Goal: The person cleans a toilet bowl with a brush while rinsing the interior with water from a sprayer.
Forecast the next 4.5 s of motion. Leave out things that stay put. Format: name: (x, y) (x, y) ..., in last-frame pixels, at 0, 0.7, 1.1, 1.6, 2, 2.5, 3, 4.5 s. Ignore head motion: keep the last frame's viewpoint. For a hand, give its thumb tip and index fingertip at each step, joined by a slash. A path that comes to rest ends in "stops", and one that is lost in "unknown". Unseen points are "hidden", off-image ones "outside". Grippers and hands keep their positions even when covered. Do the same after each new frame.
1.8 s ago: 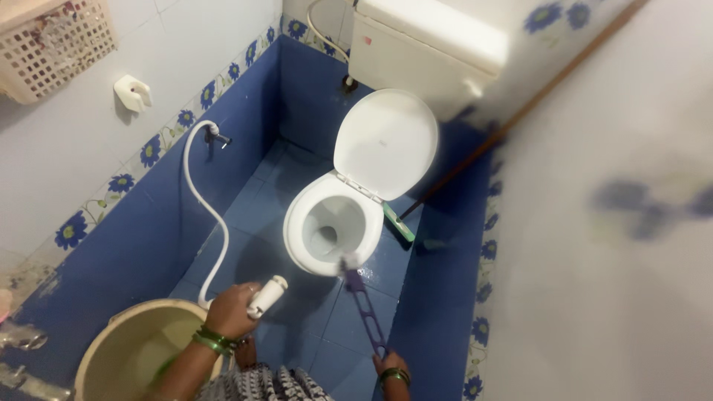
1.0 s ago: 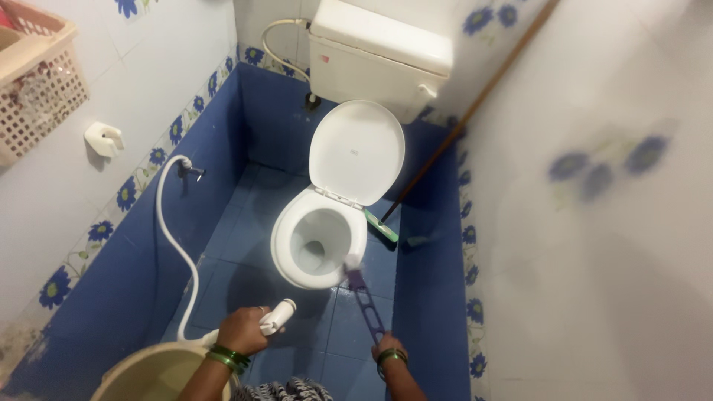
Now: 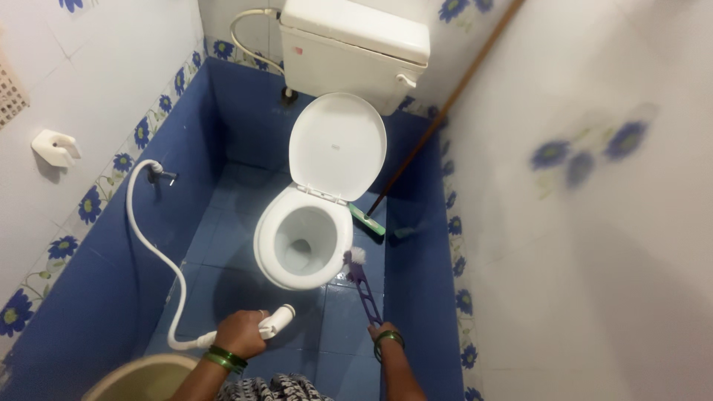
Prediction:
purple toilet brush: (364, 290) (356, 277) (363, 284) (361, 281) (365, 243) (363, 282) (364, 288) (296, 290)
white hand sprayer with hose: (271, 325) (289, 330) (303, 322) (294, 329) (301, 330) (300, 324) (283, 328) (210, 325)
left hand: (264, 332)/(269, 324) (283, 333)/(288, 315) (301, 329)/(301, 320) (290, 335)/(289, 323) (294, 337)/(296, 328) (294, 334)/(297, 317) (277, 338)/(280, 327) (220, 329)/(209, 313)
right hand: (368, 328)/(383, 331) (357, 310)/(373, 316) (360, 298)/(376, 302) (359, 303)/(372, 305) (361, 287)/(373, 289) (360, 315)/(371, 312) (359, 329)/(374, 327) (323, 331)/(331, 306)

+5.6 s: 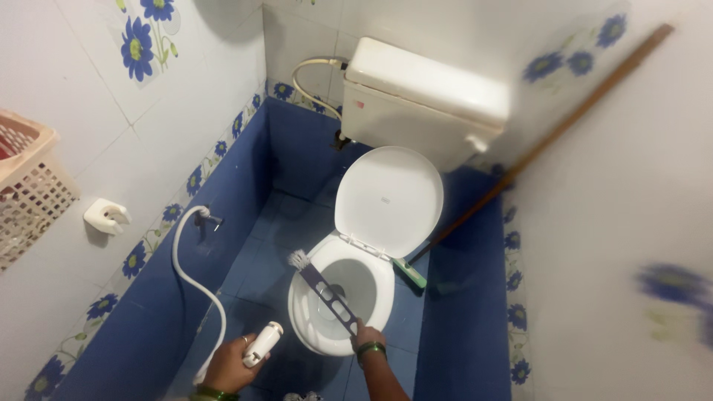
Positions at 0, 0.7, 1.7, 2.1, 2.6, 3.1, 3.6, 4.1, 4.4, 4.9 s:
purple toilet brush: (326, 293) (375, 294) (377, 291) (384, 273) (381, 271) (367, 280) (400, 305) (401, 299) (401, 277) (399, 278)
white hand sprayer with hose: (258, 348) (264, 333) (261, 334) (265, 328) (276, 322) (284, 326) (260, 331) (298, 330) (297, 336) (290, 337)
left hand: (268, 354)/(259, 339) (272, 343)/(267, 326) (272, 333)/(273, 321) (274, 333)/(266, 315) (286, 332)/(279, 315) (293, 333)/(287, 318) (273, 337)/(264, 318) (308, 339)/(300, 322) (307, 340)/(298, 327) (297, 343)/(288, 326)
right hand: (352, 338)/(361, 322) (367, 334)/(377, 334) (398, 333)/(406, 320) (409, 311)/(417, 301) (402, 314)/(408, 309) (379, 321)/(391, 316) (392, 346)/(407, 349) (391, 338)/(391, 339) (391, 300)/(394, 309) (381, 300)/(387, 309)

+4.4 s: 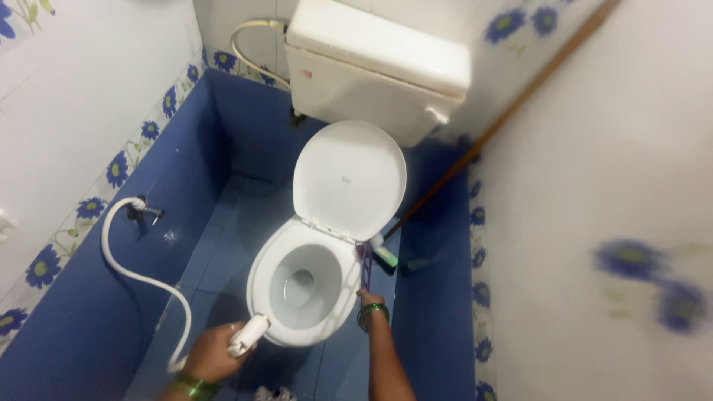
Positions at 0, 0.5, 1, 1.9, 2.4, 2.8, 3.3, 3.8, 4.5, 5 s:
purple toilet brush: (367, 263) (365, 264) (357, 278) (268, 269) (261, 278) (258, 322) (259, 318) (327, 385) (375, 352) (349, 340)
white hand sprayer with hose: (245, 339) (241, 339) (239, 331) (199, 347) (171, 377) (173, 380) (176, 399) (212, 393) (230, 380) (202, 367)
left hand: (256, 343)/(247, 329) (248, 345)/(239, 327) (249, 337)/(239, 323) (210, 354)/(200, 339) (182, 382)/(173, 364) (183, 387)/(175, 372) outside/(179, 389) outside/(213, 385) (223, 387)/(227, 378) (195, 376)/(199, 369)
right hand: (355, 287)/(360, 296) (346, 288)/(354, 296) (335, 313)/(347, 316) (277, 314)/(285, 310) (283, 327)/(286, 304) (295, 352)/(299, 341) (293, 367)/(300, 347) outside outside/(389, 393) outside/(367, 379)

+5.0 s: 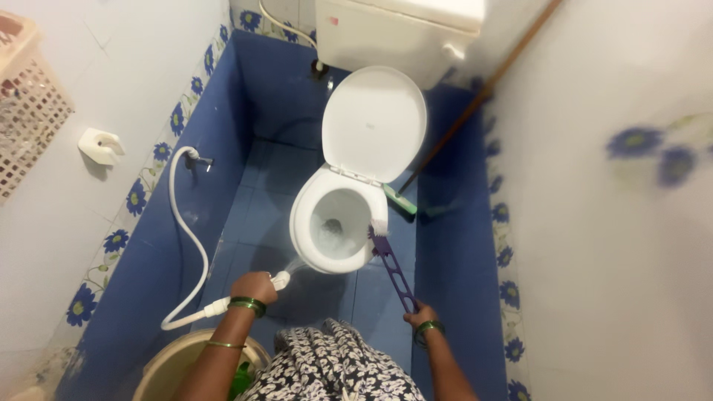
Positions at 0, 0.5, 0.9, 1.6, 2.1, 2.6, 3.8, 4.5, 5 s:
white hand sprayer with hose: (273, 284) (272, 265) (296, 262) (314, 290) (293, 298) (269, 283) (305, 279) (314, 267) (300, 257)
left hand: (269, 289)/(270, 287) (268, 273)/(266, 269) (293, 267)/(289, 257) (305, 294)/(307, 289) (284, 304)/(288, 302) (262, 293)/(263, 288) (296, 288)/(296, 278) (313, 272)/(310, 265) (303, 267)/(294, 248)
right hand: (400, 314)/(410, 297) (402, 328)/(413, 308) (405, 330)/(417, 314) (399, 310)/(409, 306) (399, 312)/(407, 310) (394, 315)/(401, 303) (398, 318)/(409, 305) (399, 312)/(406, 307) (392, 304)/(401, 297)

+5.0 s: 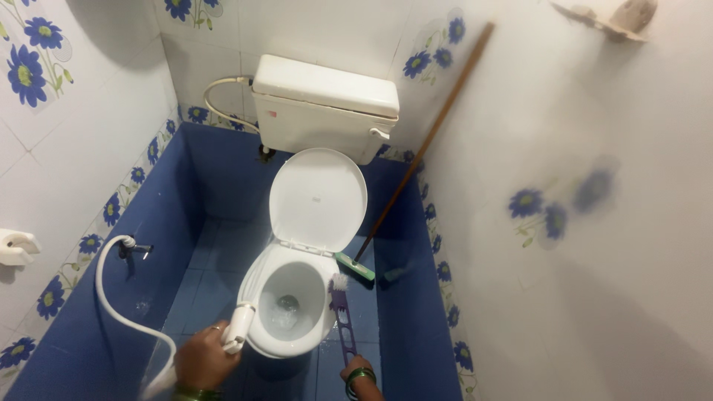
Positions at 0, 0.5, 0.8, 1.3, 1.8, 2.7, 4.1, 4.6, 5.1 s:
purple toilet brush: (343, 317) (342, 313) (343, 311) (342, 316) (340, 327) (340, 357) (283, 307) (282, 311) (281, 292)
white hand sprayer with hose: (236, 333) (253, 340) (239, 354) (237, 368) (242, 365) (222, 369) (185, 367) (206, 356) (226, 339)
left hand: (240, 343)/(230, 324) (251, 342)/(247, 326) (232, 362)/(239, 349) (222, 381)/(234, 363) (233, 374)/(242, 360) (212, 382)/(218, 362) (182, 378)/(183, 367) (202, 363)/(202, 349) (224, 345)/(225, 336)
right hand: (344, 372)/(355, 364) (342, 365)/(355, 354) (342, 366)/(356, 353) (346, 371)/(359, 355) (352, 385)/(363, 368) outside/(367, 397) (298, 349)/(312, 335) (318, 350)/(323, 328) (317, 323)/(323, 307)

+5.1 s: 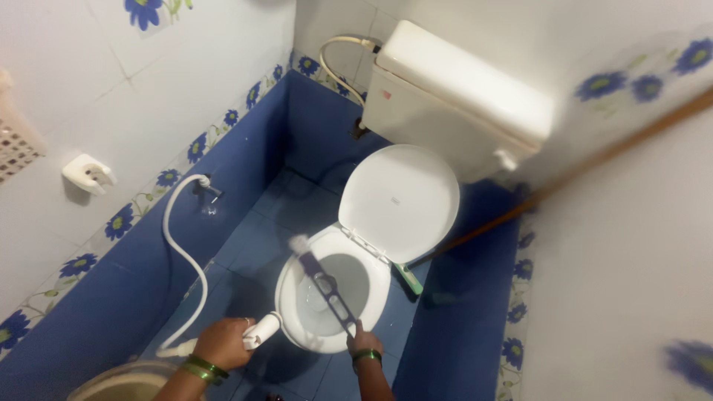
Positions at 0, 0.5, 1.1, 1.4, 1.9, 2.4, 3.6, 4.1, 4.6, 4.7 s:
purple toilet brush: (324, 285) (392, 306) (388, 328) (370, 331) (373, 379) (389, 389) (344, 382) (347, 387) (326, 369) (338, 390)
white hand sprayer with hose: (256, 333) (268, 339) (281, 344) (274, 346) (255, 348) (289, 355) (277, 344) (232, 341) (231, 344) (228, 346)
left hand: (252, 340)/(256, 328) (263, 345)/(266, 333) (273, 351)/(276, 342) (265, 355)/(269, 346) (254, 356)/(258, 337) (277, 364)/(284, 355) (268, 351)/(271, 343) (231, 347)/(234, 336) (228, 353)/(230, 338) (227, 355)/(230, 336)
right hand: (349, 335)/(360, 318) (384, 361)/(402, 351) (380, 384)/(398, 377) (369, 380)/(387, 373) outside outside outside outside outside outside

